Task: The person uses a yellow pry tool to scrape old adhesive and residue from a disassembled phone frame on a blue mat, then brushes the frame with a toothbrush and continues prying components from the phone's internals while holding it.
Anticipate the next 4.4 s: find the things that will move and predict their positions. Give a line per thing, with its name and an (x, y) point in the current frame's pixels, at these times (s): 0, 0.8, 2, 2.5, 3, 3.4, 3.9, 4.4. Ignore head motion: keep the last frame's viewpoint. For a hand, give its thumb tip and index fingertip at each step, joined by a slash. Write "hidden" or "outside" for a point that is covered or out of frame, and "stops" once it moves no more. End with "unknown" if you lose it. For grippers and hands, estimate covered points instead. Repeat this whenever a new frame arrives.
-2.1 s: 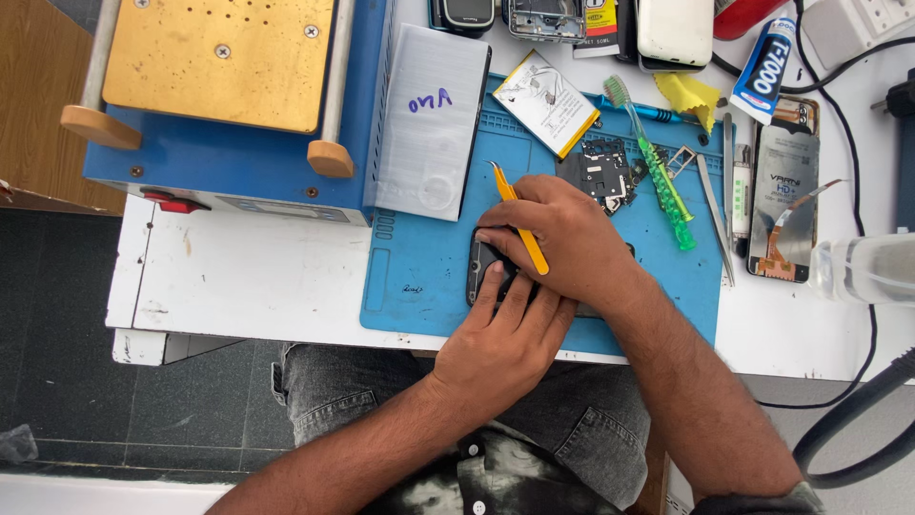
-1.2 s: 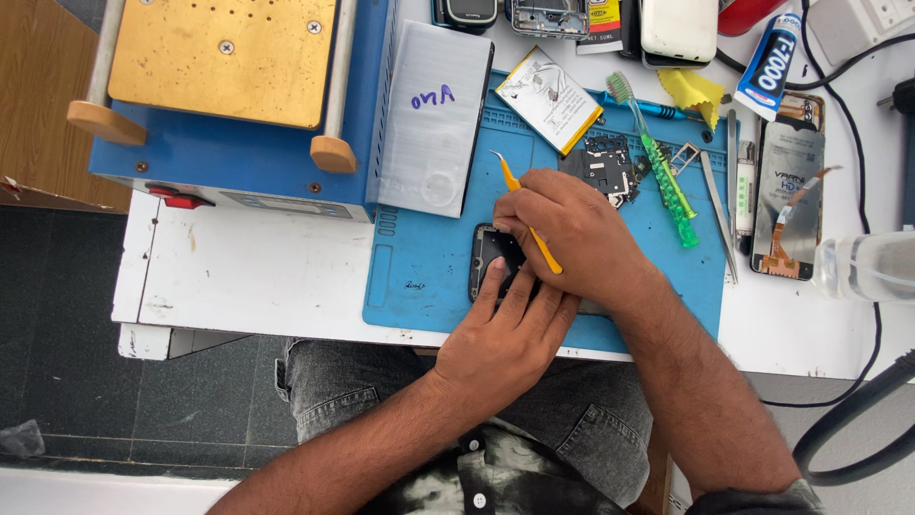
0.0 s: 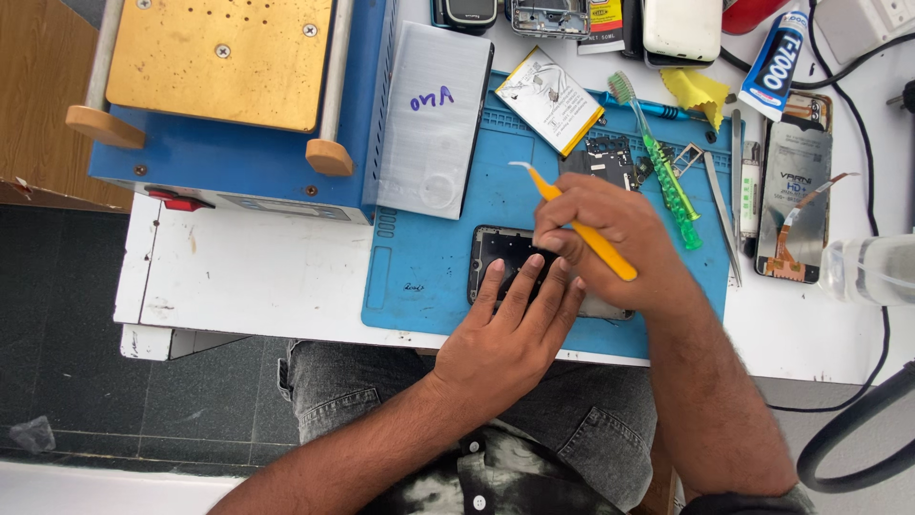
yellow curved-tip tweezers: (578, 220) (527, 229) (554, 207) (575, 184) (544, 238) (527, 225) stops
left hand: (557, 329)/(573, 282) (558, 325)/(569, 280) (558, 323)/(578, 277) (553, 329)/(574, 279) (553, 325)/(570, 282) (550, 324)/(556, 288) stops
right hand: (539, 239)/(544, 233) (508, 239)/(512, 228) (531, 229)/(533, 218) (541, 189)/(526, 133) (504, 257)/(487, 234) (493, 246)/(499, 239) stops

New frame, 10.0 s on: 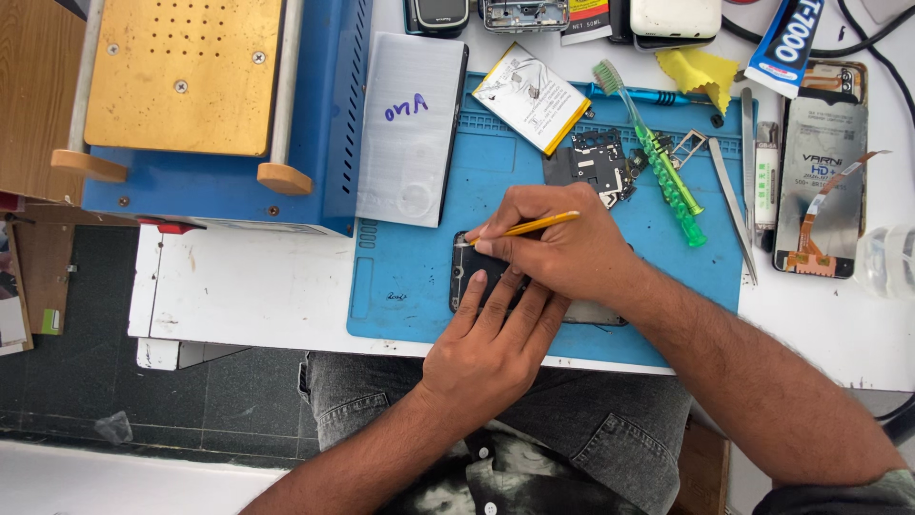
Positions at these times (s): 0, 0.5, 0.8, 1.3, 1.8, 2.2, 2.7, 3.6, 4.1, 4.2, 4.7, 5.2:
yellow curved-tip tweezers: (525, 227) (532, 223) (528, 231) (521, 235) (531, 197) (484, 219) (486, 211) (488, 201) (494, 196) (493, 199) (492, 203) (474, 245)
right hand: (484, 245)/(495, 246) (489, 235)/(499, 235) (485, 249)/(497, 247) (482, 256)/(491, 253) (505, 215)/(493, 179) (470, 244)/(466, 232) (481, 226)/(481, 228) (461, 252)/(472, 224) (475, 231)/(482, 215) (475, 231)/(479, 215) (472, 239)/(478, 225) (474, 265)/(465, 254)

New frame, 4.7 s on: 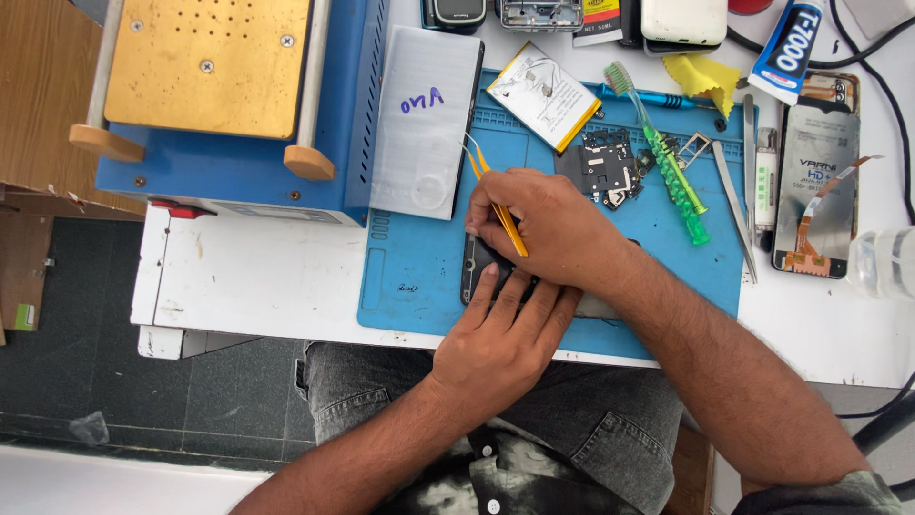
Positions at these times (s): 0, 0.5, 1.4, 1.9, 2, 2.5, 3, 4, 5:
yellow curved-tip tweezers: (497, 200) (479, 241) (605, 174) (548, 210) (556, 201) (547, 227) (548, 236) (547, 244) (608, 211)
left hand: (555, 322)/(570, 280) (546, 325)/(566, 281) (547, 327)/(570, 281) (532, 384)/(496, 260) (504, 347)/(461, 248) (515, 356)/(483, 263) (513, 343)/(484, 262) stops
right hand: (477, 236)/(483, 222) (479, 261)/(471, 249) (606, 169)/(541, 157) (521, 232)/(503, 207) (527, 226)/(515, 206) (516, 239)/(519, 225) (518, 242)/(527, 237) (513, 246)/(520, 238) (564, 226)/(573, 213)

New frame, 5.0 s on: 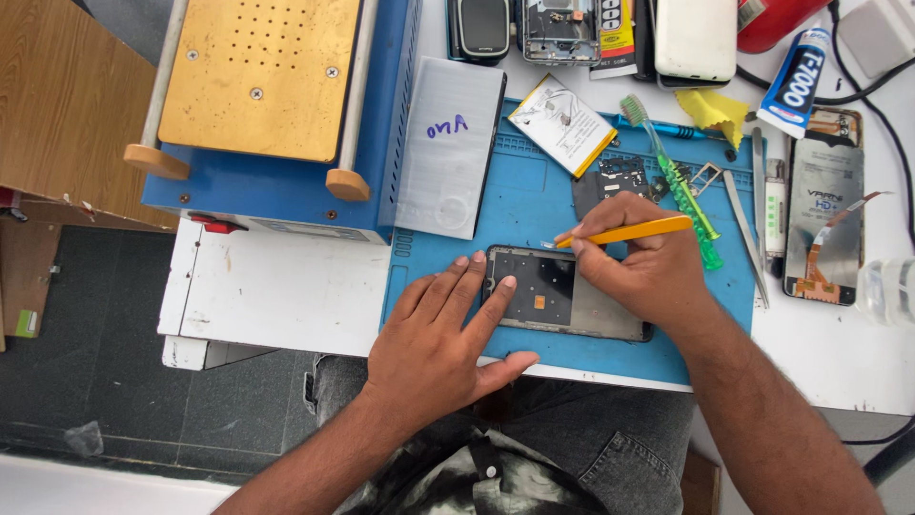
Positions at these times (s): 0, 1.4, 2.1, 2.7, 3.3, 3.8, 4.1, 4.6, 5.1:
yellow curved-tip tweezers: (619, 235) (567, 272) (577, 225) (573, 211) (568, 201) (561, 192) (559, 204) (553, 196) (602, 185)
right hand: (576, 248)/(585, 236) (538, 276)/(544, 266) (541, 247)/(553, 234) (532, 232)/(543, 220) (535, 222)/(542, 206) (531, 217)/(542, 199) (531, 227)/(541, 216) (533, 220)/(539, 210) (569, 203)/(572, 188)

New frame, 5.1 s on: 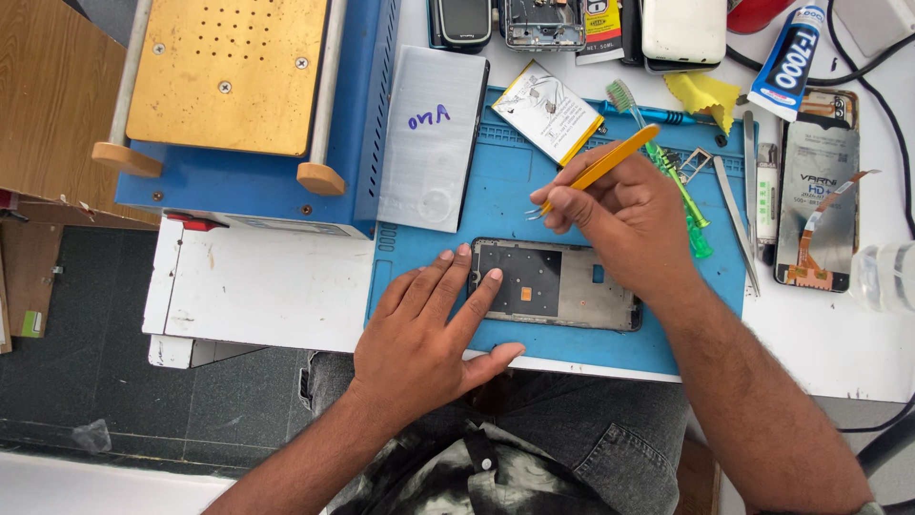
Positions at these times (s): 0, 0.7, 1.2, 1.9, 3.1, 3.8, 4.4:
yellow curved-tip tweezers: (592, 173) (555, 217) (581, 248) (578, 251) (576, 257) (555, 253) (532, 244)
right hand: (558, 192)/(561, 177) (529, 238)/(536, 220) (539, 255)/(556, 249) (538, 254)/(550, 247) (536, 257)/(551, 255) (522, 264)/(531, 241) (500, 261)/(504, 253)

